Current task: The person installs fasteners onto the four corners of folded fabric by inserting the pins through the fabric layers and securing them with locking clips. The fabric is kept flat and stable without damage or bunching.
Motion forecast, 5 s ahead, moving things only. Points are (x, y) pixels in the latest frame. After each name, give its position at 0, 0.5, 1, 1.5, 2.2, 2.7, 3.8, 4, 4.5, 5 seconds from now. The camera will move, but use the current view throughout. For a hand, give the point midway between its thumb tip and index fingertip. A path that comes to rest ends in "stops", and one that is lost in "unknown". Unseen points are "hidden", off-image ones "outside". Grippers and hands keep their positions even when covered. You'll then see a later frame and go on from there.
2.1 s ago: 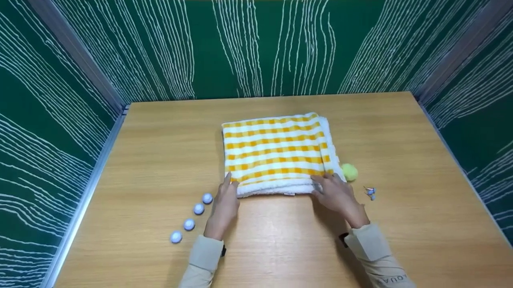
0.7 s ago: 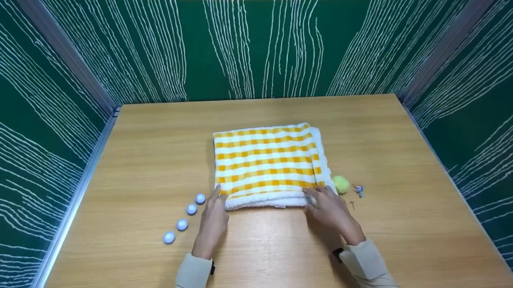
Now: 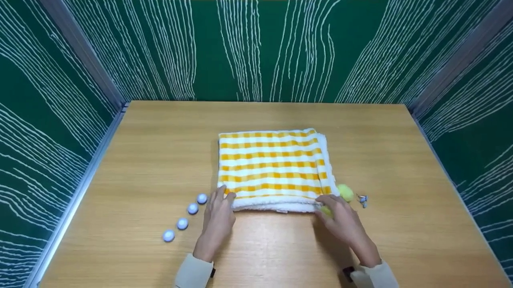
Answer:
thin metal fastener pin: hidden hidden hidden hidden hidden hidden (349, 204) (345, 203) (335, 191) (319, 179)
left hand: (242, 198) (280, 204) (317, 212) (329, 218) (336, 210) (335, 209) (330, 191) (328, 187) (322, 179) (318, 174)
right hand: (326, 204) (355, 205) (362, 213) (364, 215) (366, 220) (364, 221) (360, 206) (357, 203) (347, 190) (332, 178)

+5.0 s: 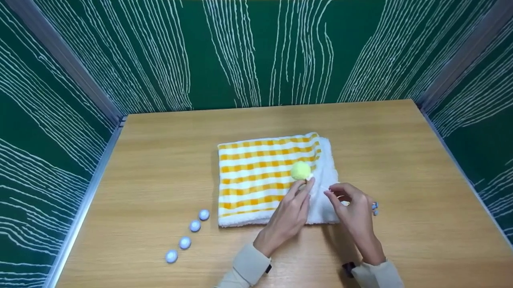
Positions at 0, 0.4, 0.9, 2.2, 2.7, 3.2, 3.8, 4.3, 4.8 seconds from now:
left hand: (323, 186) (326, 189) (328, 189) (329, 190) (330, 193) (331, 192) (332, 193) (330, 194) (327, 189)

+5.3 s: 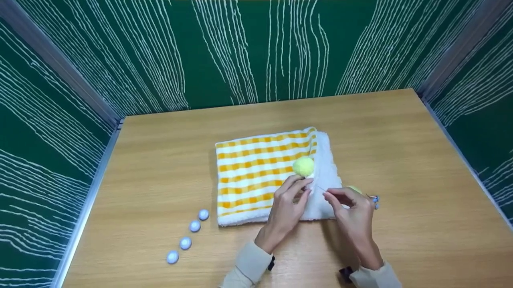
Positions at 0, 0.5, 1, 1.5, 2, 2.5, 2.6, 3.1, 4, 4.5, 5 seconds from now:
left hand: (322, 185) (326, 188) (322, 186) (322, 184) (328, 190) (329, 196) (330, 197) (324, 201) (242, 204) (203, 217) (186, 245)
right hand: (335, 191) (328, 188) (331, 186) (323, 182) (332, 180) (334, 185) (336, 185) (333, 186) (328, 181) stops

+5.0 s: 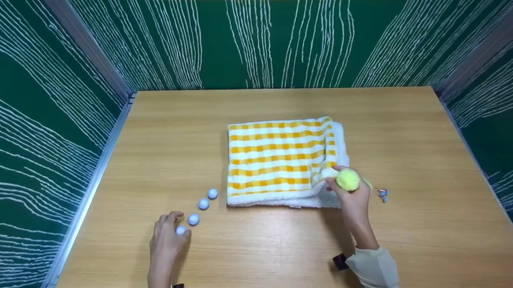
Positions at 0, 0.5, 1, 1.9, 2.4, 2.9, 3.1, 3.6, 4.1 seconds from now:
white round locking clip: (180, 230) (182, 232) (183, 230) (220, 209) (236, 197) (251, 185) (262, 179) (286, 169) (304, 165)
left hand: (196, 221) (197, 229) (197, 225) (233, 207) (250, 194) (269, 181) (277, 178) (301, 171) (317, 167)

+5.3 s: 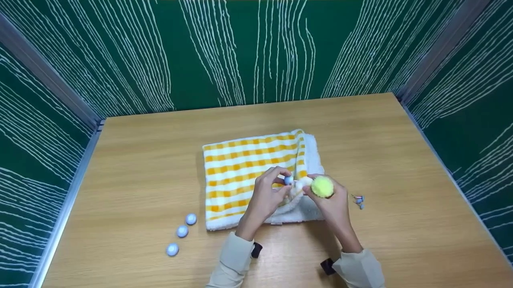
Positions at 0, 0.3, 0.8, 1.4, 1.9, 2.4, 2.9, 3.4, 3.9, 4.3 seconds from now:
left hand: (302, 180) (303, 183) (307, 185) (311, 184) (304, 178) (279, 163) (244, 157) (236, 164) (247, 165) (300, 182)
right hand: (316, 181) (315, 181) (312, 182) (318, 184) (310, 185) (313, 187) (324, 190) (339, 194) (349, 198) (356, 202)

